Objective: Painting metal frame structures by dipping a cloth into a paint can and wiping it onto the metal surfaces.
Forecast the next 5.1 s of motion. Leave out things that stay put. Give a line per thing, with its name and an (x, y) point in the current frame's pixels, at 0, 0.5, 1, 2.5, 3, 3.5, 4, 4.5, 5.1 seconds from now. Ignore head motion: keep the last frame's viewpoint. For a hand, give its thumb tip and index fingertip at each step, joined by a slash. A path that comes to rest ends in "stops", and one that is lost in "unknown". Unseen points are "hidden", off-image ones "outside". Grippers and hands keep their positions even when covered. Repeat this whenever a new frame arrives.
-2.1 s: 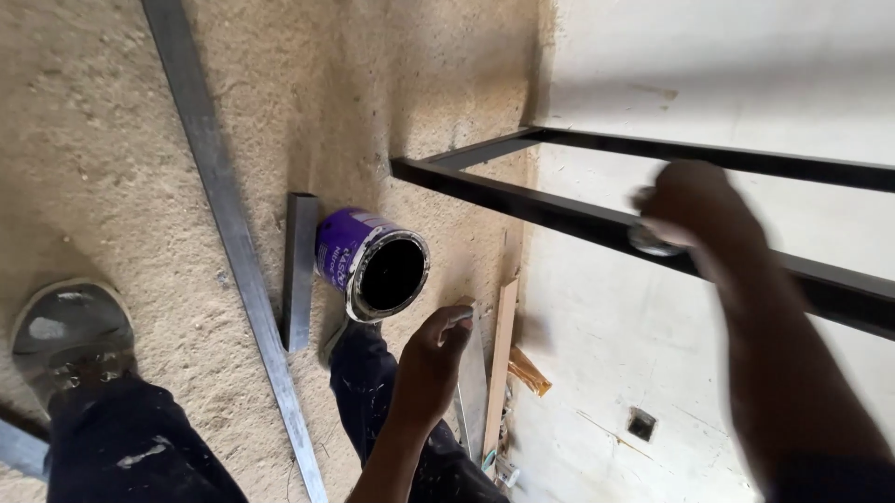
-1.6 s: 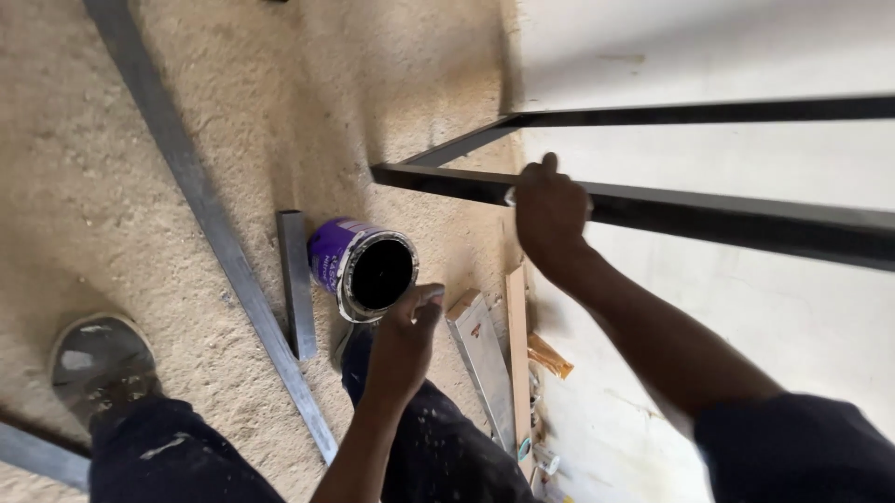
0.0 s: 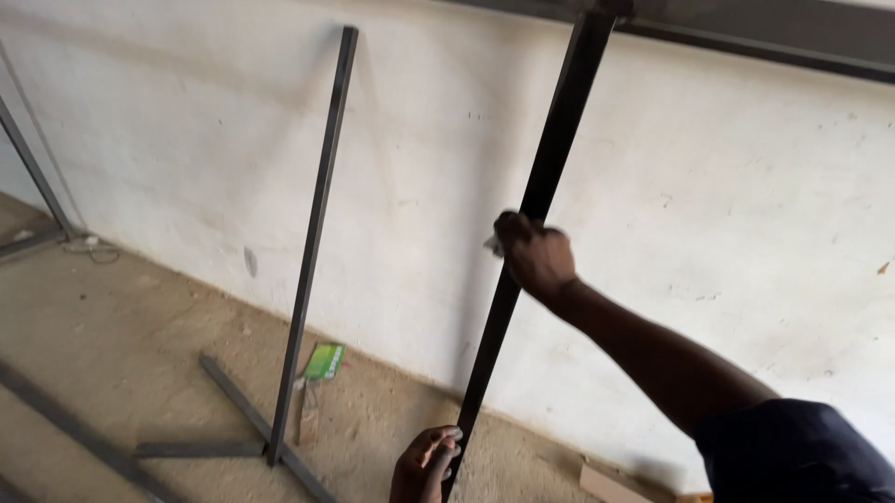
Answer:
paint-soaked cloth: (498, 240) (568, 32) (534, 271) (566, 221) (553, 276) (501, 362) outside outside outside
left hand: (450, 441)/(458, 431) (453, 425)/(461, 416) (473, 423)/(482, 415) (526, 310)/(530, 310) (501, 320)/(507, 320) (442, 389)/(454, 389) (448, 475)/(457, 472) outside/(497, 502) outside
right hand: (493, 239)/(506, 238) (578, 42)/(583, 43) (543, 278)/(524, 260) (568, 232)/(573, 218) (555, 281)/(551, 274) (499, 361)/(509, 360) (524, 497)/outside (564, 492)/outside outside

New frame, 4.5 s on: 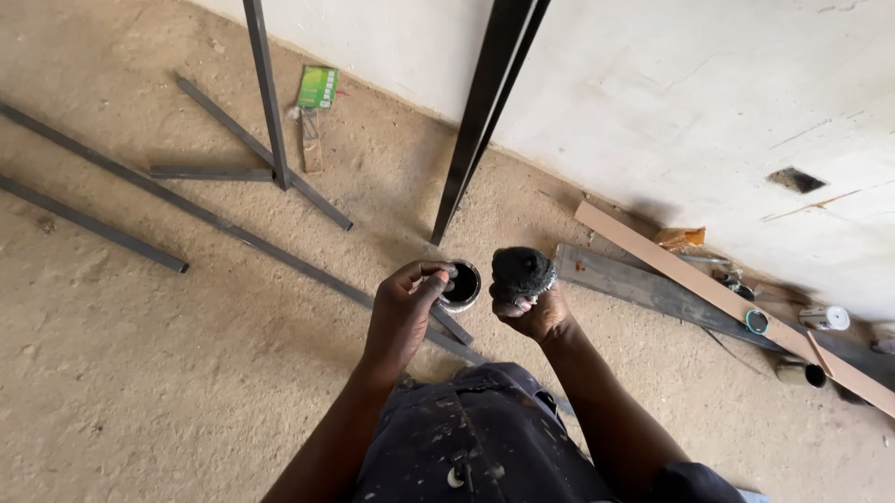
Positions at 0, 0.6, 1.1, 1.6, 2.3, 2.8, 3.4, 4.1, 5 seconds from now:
paint-soaked cloth: (520, 275) (571, 284) (492, 268) (364, 279) (404, 314) (431, 320) (464, 359) (440, 318) (390, 278)
purple can of black paint: (459, 285) (459, 285) (459, 285) (459, 285) (459, 285) (459, 285) (459, 285) (459, 285) (428, 276)
short square metal tube: (452, 324) (452, 324) (452, 324) (452, 324) (438, 314) (445, 342) (476, 387) (471, 394) (471, 394)
left hand: (446, 276)/(455, 269) (470, 283)/(476, 278) (378, 234)/(385, 242) (364, 277)/(376, 294) (406, 315)/(412, 322) (432, 321)/(436, 330) (464, 360)/(466, 369) (443, 322)/(443, 327) (393, 281)/(399, 286)
right hand: (539, 255)/(532, 275) (589, 268)/(574, 285) (493, 272)/(493, 273) (369, 290)/(379, 292) (443, 322)/(449, 315) (447, 349)/(455, 350) (472, 392)/(480, 398) (474, 313)/(466, 321) (420, 293)/(421, 289)

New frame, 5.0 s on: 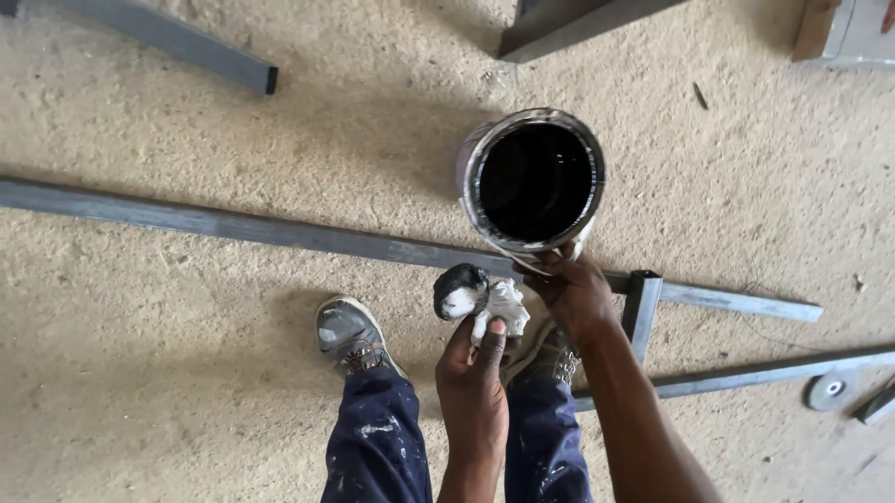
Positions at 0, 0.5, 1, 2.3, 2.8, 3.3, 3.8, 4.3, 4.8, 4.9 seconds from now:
paint-soaked cloth: (477, 299) (388, 288) (361, 263) (384, 178) (380, 189) (380, 190) (387, 156) (388, 182) (387, 200) (397, 192)
purple can of black paint: (530, 182) (413, 174) stops
left hand: (495, 321)/(509, 312) (403, 313)/(413, 297) (362, 290)/(383, 278) (305, 288)/(338, 271) (323, 289)/(349, 272) (330, 293)/(354, 276) (344, 305)/(364, 281) (332, 304)/(354, 285) (290, 300)/(316, 281) (273, 296)/(299, 275)
right hand: (546, 266)/(540, 246) (428, 253)/(423, 261) (366, 246)/(388, 281) (376, 158)/(382, 169) (381, 161)/(380, 172) (382, 168)/(385, 181) (383, 160)/(399, 154) (386, 157)/(391, 168) (380, 173)/(383, 184) (397, 170)/(396, 181)

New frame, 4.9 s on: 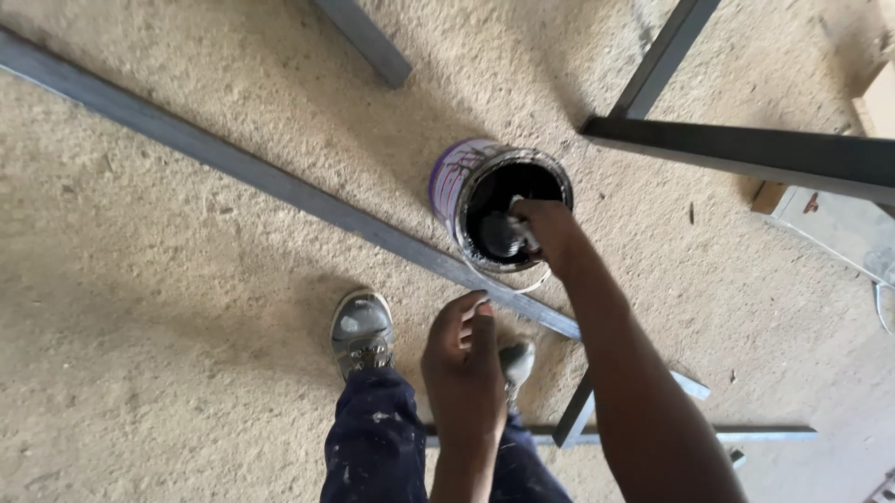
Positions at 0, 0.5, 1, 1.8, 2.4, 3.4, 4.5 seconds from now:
paint-soaked cloth: (505, 232) (503, 258) (663, 248) (639, 158) (647, 170) outside outside
left hand: (480, 314)/(486, 298) (595, 190)/(580, 174) (773, 214)/(740, 199) (731, 268)/(707, 249) (724, 267)/(705, 250) (758, 279)/(731, 259) outside
right hand: (513, 215)/(507, 223) (503, 230)/(492, 237) (670, 256)/(662, 226) (651, 168)/(642, 147) (654, 176)/(648, 162) outside unknown

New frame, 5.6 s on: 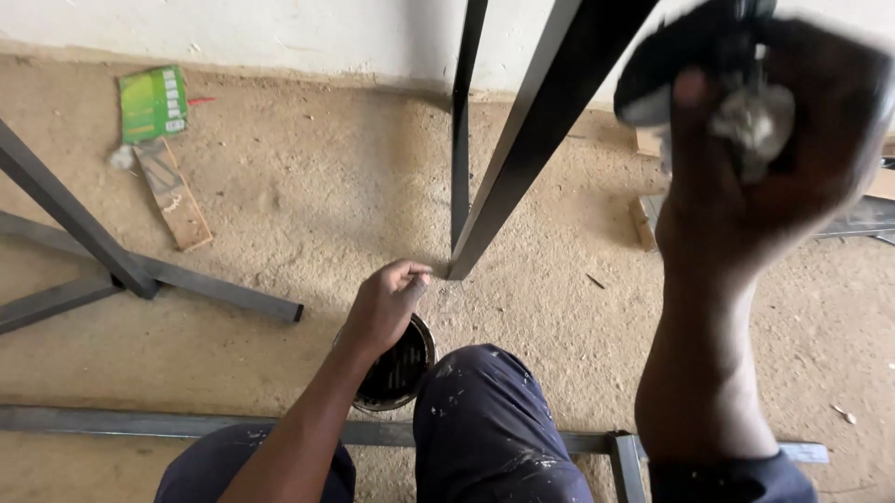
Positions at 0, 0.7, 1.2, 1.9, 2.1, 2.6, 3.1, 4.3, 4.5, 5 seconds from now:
paint-soaked cloth: (713, 91) (470, 300) (462, 292) (511, 247) (551, 204) (371, 359) (380, 355) (367, 382) (374, 376) (379, 368)
left hand: (426, 279)/(432, 274) (408, 280)/(415, 275) (396, 286)/(404, 285) (384, 272)/(393, 268) (372, 267)/(380, 265) (292, 246)/(302, 254) (321, 257)/(327, 261) (333, 258)/(339, 260) (333, 260)/(338, 265) (341, 247)/(351, 249)
right hand: (667, 84)/(727, 93) (473, 293)/(478, 287) (466, 287)/(465, 286) (511, 247)/(508, 235) (553, 206)/(545, 178) (360, 356)/(371, 341) (383, 364)/(391, 356) (355, 367)/(361, 373) (360, 361)/(369, 366) (382, 351)/(380, 351)

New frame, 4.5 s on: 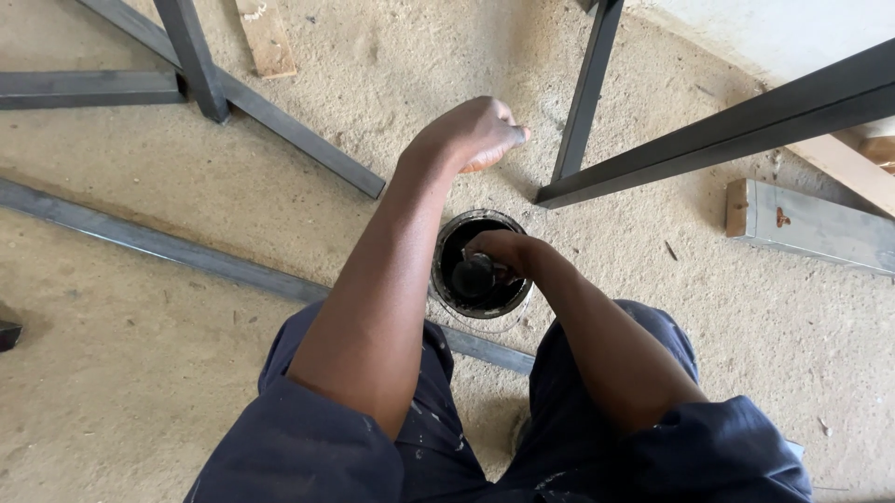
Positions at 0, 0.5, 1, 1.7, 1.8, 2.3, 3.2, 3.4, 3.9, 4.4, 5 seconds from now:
paint-soaked cloth: (477, 274) (506, 269) outside hidden hidden hidden hidden hidden hidden hidden hidden
left hand: (529, 134)/(512, 142) (571, 121)/(550, 128) (723, 148)/(732, 111) outside unknown
right hand: (465, 254)/(474, 263) (516, 253)/(508, 251) outside unknown

